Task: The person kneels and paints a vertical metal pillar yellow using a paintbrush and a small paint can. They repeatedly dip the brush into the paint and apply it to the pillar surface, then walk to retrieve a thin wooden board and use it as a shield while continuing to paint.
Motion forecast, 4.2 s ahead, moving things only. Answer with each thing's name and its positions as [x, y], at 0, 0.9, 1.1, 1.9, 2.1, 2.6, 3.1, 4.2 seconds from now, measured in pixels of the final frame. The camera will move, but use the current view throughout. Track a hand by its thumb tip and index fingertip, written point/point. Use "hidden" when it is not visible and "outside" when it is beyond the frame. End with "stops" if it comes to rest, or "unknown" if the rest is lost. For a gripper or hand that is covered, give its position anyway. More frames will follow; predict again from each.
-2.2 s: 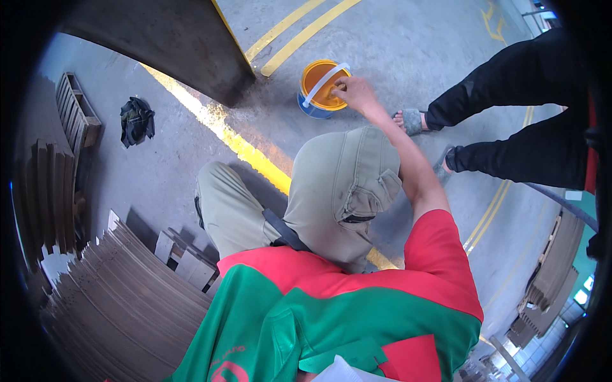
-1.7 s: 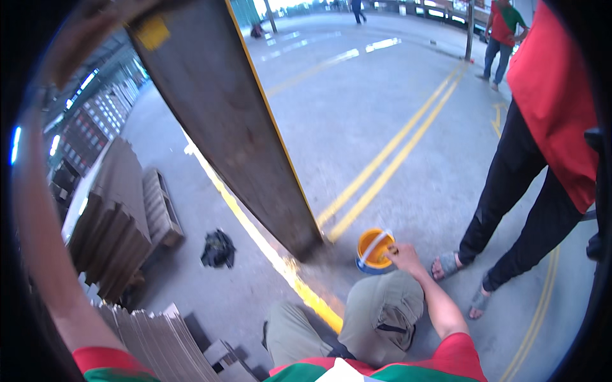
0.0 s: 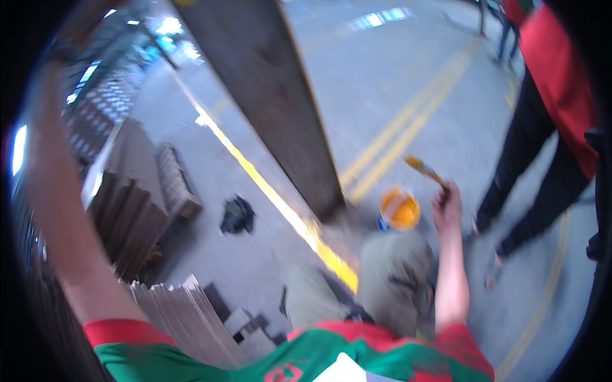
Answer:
wooden-handled paintbrush: [427, 172] outside outside [212, 18] outside [296, 12] [373, 47] hidden
left hand: outside outside outside outside outside outside outside [112, 5]/[98, 10]
right hand: [450, 180]/[445, 186] [203, 5]/outside [199, 6]/outside [220, 29]/[231, 15] [219, 18]/[229, 7] [329, 27]/[332, 22] [402, 78]/[399, 74] outside

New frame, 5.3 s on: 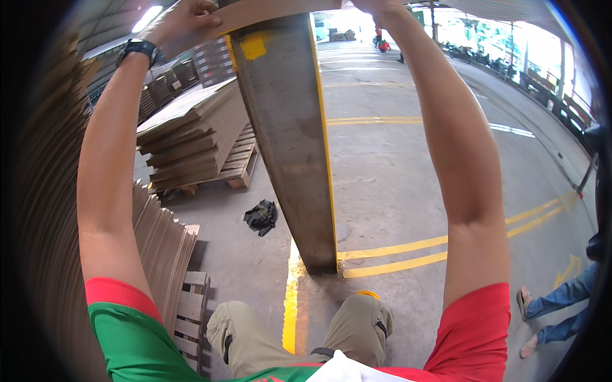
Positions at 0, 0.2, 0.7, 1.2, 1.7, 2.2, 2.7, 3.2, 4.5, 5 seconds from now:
wooden-handled paintbrush: hidden hidden hidden hidden hidden [306, 77] [281, 88] [257, 66] [238, 62] [242, 61]
left hand: [213, 22]/[208, 12] [214, 21]/[211, 12] [209, 21]/[209, 15] [215, 20]/[216, 11] [214, 19]/[212, 25] [218, 19]/[214, 19] [222, 16]/[221, 15] [219, 20]/[218, 18] [218, 19]/[201, 23] [221, 18]/[217, 11]
right hand: outside outside outside outside outside [320, 101]/[332, 92] [295, 110]/[305, 92] [262, 88]/[268, 71] [241, 87]/[247, 68] [244, 82]/[247, 65]

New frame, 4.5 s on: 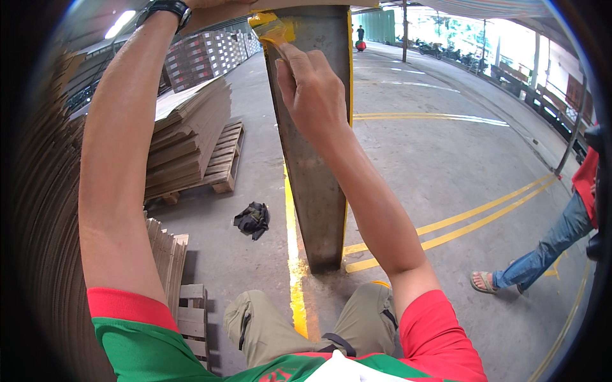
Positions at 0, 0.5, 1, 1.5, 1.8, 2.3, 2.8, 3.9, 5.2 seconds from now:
wooden-handled paintbrush: [278, 41] [282, 40] [338, 118] [401, 168] [388, 48] [378, 50] [368, 34] [384, 39] [402, 269]
thin brown board strip: [285, 4] [283, 3] [270, 5] outside outside outside outside outside [256, 289]
left hand: outside outside outside [238, 2]/outside outside outside/[228, 1] outside outside [234, 286]/[233, 286]
right hand: [280, 67]/[287, 48] [282, 63]/[287, 45] [361, 138]/[361, 134] [415, 176]/[412, 169] [381, 77]/[391, 62] [371, 79]/[379, 65] [358, 62]/[367, 47] [371, 60]/[381, 47] [416, 273]/[415, 271]

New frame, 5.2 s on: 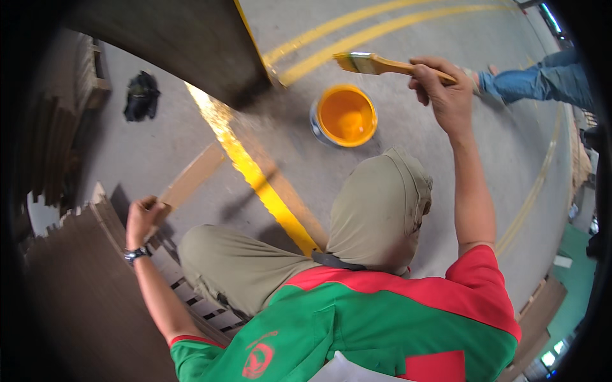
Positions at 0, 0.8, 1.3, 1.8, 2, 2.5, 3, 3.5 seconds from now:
wooden-handled paintbrush: [387, 66] [356, 110] [371, 118] [352, 120] [345, 128] [355, 126] [373, 122] [381, 98]
thin brown board strip: [185, 184] [226, 187] [223, 180] [190, 164] [208, 155] [217, 163] [197, 170] [205, 165]
left hand: [161, 204]/[161, 205] [211, 190]/[210, 180] [203, 187]/[201, 180] [170, 186]/[165, 181] [186, 173]/[181, 167] [199, 179]/[193, 174] [185, 180]/[181, 174] [193, 180]/[188, 177]
right hand: [419, 72]/[413, 68] [354, 110]/[358, 105] [381, 121]/[384, 118] [350, 125]/[355, 120] [345, 129]/[350, 123] [361, 128]/[363, 127] [388, 116]/[380, 119] [411, 107]/[397, 105]

